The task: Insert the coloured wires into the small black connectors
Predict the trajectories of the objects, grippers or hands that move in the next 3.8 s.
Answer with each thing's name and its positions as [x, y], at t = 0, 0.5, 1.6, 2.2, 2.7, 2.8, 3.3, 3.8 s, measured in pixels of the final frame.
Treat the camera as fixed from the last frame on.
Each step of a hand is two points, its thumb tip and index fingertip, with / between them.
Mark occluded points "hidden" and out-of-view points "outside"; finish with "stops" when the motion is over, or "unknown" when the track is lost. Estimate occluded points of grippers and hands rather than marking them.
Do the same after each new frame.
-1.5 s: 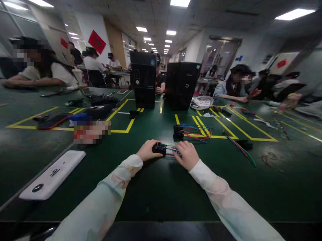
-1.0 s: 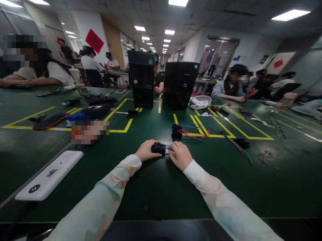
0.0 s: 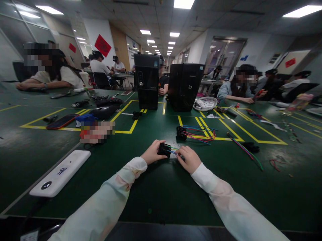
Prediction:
left hand: [167, 158]/[167, 142] [167, 159]/[168, 145] [169, 161]/[166, 152] stops

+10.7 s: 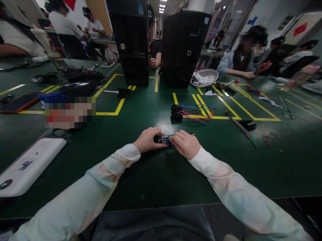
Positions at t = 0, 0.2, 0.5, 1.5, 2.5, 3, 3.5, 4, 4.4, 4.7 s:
blue wire with metal terminal: hidden hidden [171, 144] [172, 157] [172, 162] stops
blue wire with metal terminal: hidden hidden hidden [183, 140] [177, 140] stops
right hand: [172, 141]/[172, 142] [172, 141]/[173, 143] [170, 144]/[172, 146] [165, 159]/[166, 158] [178, 142]/[179, 141] [177, 143]/[177, 143] [176, 141]/[177, 143] [176, 140]/[178, 141] [177, 142]/[178, 143] [176, 139]/[178, 142]

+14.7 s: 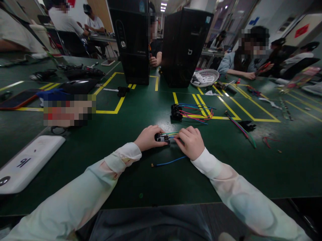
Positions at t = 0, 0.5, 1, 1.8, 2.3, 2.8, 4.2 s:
blue wire with metal terminal: [174, 138] [174, 137] [175, 135] [166, 158] [172, 155] stops
right hand: [175, 138]/[178, 140] [175, 138]/[177, 139] [176, 137]/[177, 137] [164, 160]/[164, 156] [182, 134]/[180, 134] [177, 137]/[173, 136] [172, 137]/[174, 138]

